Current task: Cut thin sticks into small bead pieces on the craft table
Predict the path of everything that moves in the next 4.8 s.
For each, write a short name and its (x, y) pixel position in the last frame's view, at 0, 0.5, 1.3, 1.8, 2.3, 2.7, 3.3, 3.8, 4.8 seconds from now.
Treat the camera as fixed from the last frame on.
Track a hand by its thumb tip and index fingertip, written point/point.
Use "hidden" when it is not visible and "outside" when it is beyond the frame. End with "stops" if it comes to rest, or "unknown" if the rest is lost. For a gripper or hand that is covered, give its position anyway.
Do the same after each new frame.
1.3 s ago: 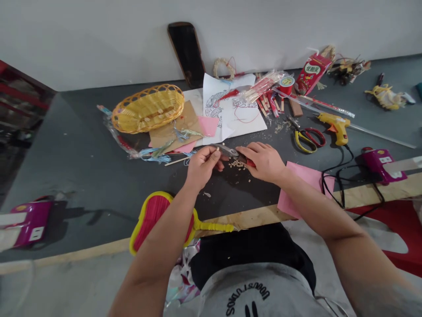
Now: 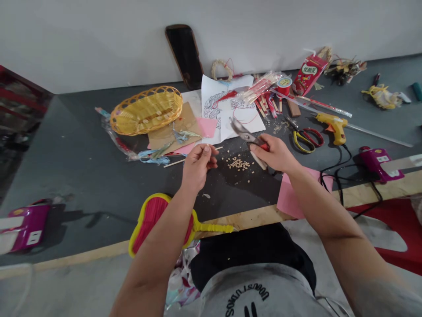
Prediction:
red-handled metal shears: (249, 137) (272, 116) (236, 149) (233, 153) (233, 153) (232, 154) stops
left hand: (212, 145)/(213, 152) (216, 148)/(214, 151) (215, 149)/(215, 150) (220, 151)/(219, 151) (219, 151)/(218, 151) (219, 152)/(219, 153) (222, 154)/(222, 155) stops
right hand: (250, 146)/(259, 150) (263, 132)/(268, 130) (247, 156)/(241, 150) (241, 162)/(239, 154) (239, 163)/(239, 156) (240, 161)/(241, 149) (247, 163)/(239, 151) (248, 163)/(237, 147) (248, 163)/(237, 146)

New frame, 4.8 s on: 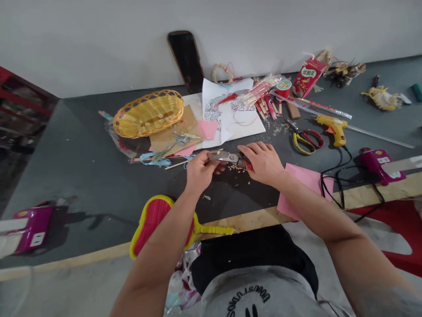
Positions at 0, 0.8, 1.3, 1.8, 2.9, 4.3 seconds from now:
red-handled metal shears: (234, 158) (233, 157) (234, 160) (234, 159) (234, 159) (257, 136)
left hand: (223, 156)/(221, 158) (225, 156)/(221, 156) (225, 158)/(221, 160) (225, 157)/(222, 160) (224, 156)/(221, 160) (207, 143)/(207, 149)
right hand: (249, 165)/(238, 148) (248, 165)/(240, 152) (248, 165)/(238, 148) (247, 165)/(239, 152) (247, 165)/(240, 154) (221, 96)/(220, 94)

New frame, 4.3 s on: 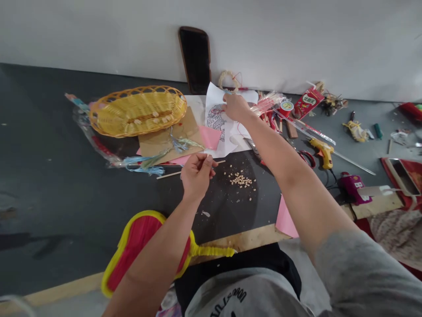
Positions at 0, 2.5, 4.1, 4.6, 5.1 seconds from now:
red-handled metal shears: (256, 151) (256, 151) (311, 130) (340, 140) (359, 122)
thin wooden stick: (188, 170) (205, 181) (193, 173) (194, 171) (191, 168)
left hand: (214, 155)/(210, 160) (230, 170)/(226, 166) (221, 165)/(218, 162) stops
right hand: (226, 105)/(225, 102) (280, 188)/(274, 178) (324, 151)/(317, 157) (346, 134)/(346, 139) (361, 112)/(362, 110)

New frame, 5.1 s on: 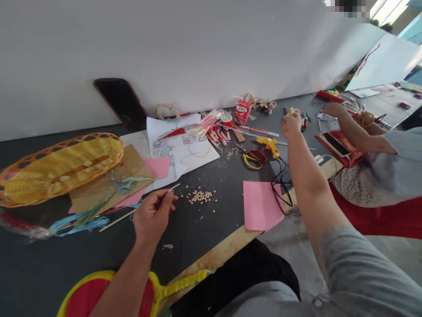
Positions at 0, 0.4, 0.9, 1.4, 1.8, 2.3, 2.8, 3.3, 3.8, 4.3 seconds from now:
red and yellow hand fan: (105, 298) (105, 298) (105, 298) (105, 298) (105, 298) (105, 298) (105, 298) (105, 298) (105, 298) outside
left hand: (173, 192)/(172, 192) (171, 192)/(172, 189) (166, 194)/(169, 190) (161, 194)/(165, 188) (164, 195)/(167, 189) (184, 187)/(188, 181) (214, 205)/(201, 182) (207, 197)/(206, 185) (169, 248)/(171, 232) (132, 278)/(133, 262)
right hand: (281, 107)/(283, 105) (233, 144)/(231, 140) (213, 189)/(203, 189) (196, 193)/(185, 194) (202, 193)/(194, 197) (221, 174)/(215, 174) (218, 178)/(212, 180) (218, 190)/(213, 193) (225, 172)/(219, 167) (231, 168)/(227, 158)

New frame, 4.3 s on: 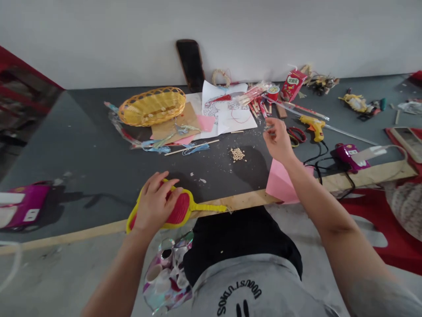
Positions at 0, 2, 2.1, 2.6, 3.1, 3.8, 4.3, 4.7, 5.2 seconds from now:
red and yellow hand fan: (160, 210) hidden (142, 200) (139, 205) (134, 210) (137, 208) (138, 208) (138, 214) (145, 203)
yellow and red handled pliers: (295, 135) (295, 135) (295, 135) (295, 135) (285, 133) (272, 139) (278, 141) stops
right hand: (265, 134)/(263, 124) (317, 143)/(316, 137) (318, 142)/(317, 137) (302, 136)/(294, 132) (286, 136)/(287, 131) (274, 142)/(271, 136) (253, 161)/(248, 154) (248, 148)/(241, 145) (248, 134)/(245, 136)

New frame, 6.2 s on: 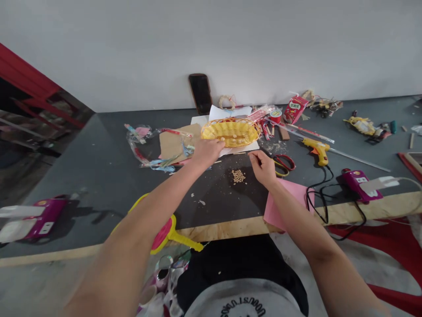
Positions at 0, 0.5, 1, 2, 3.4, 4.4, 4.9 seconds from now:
thin wooden stick: (216, 163) (216, 163) (216, 163) (216, 163) (166, 170) (125, 185) (155, 182)
small blue string tassel: (200, 170) (200, 170) (200, 170) (200, 170) (170, 175) (168, 179) (166, 179)
light blue ribbon bundle: (162, 166) (162, 166) (162, 166) hidden hidden (152, 172) (151, 170)
left hand: (219, 148)/(221, 150) (228, 145)/(230, 137) (198, 162)/(202, 154) (178, 158)/(182, 152) (165, 168)/(170, 165) (138, 176)/(141, 176) (147, 176)/(145, 167)
right hand: (251, 155)/(248, 158) (254, 154)/(251, 153) (251, 157)/(250, 151) (250, 158)/(247, 156) (249, 161)/(245, 159) (188, 169)/(190, 166) (203, 172)/(205, 170)

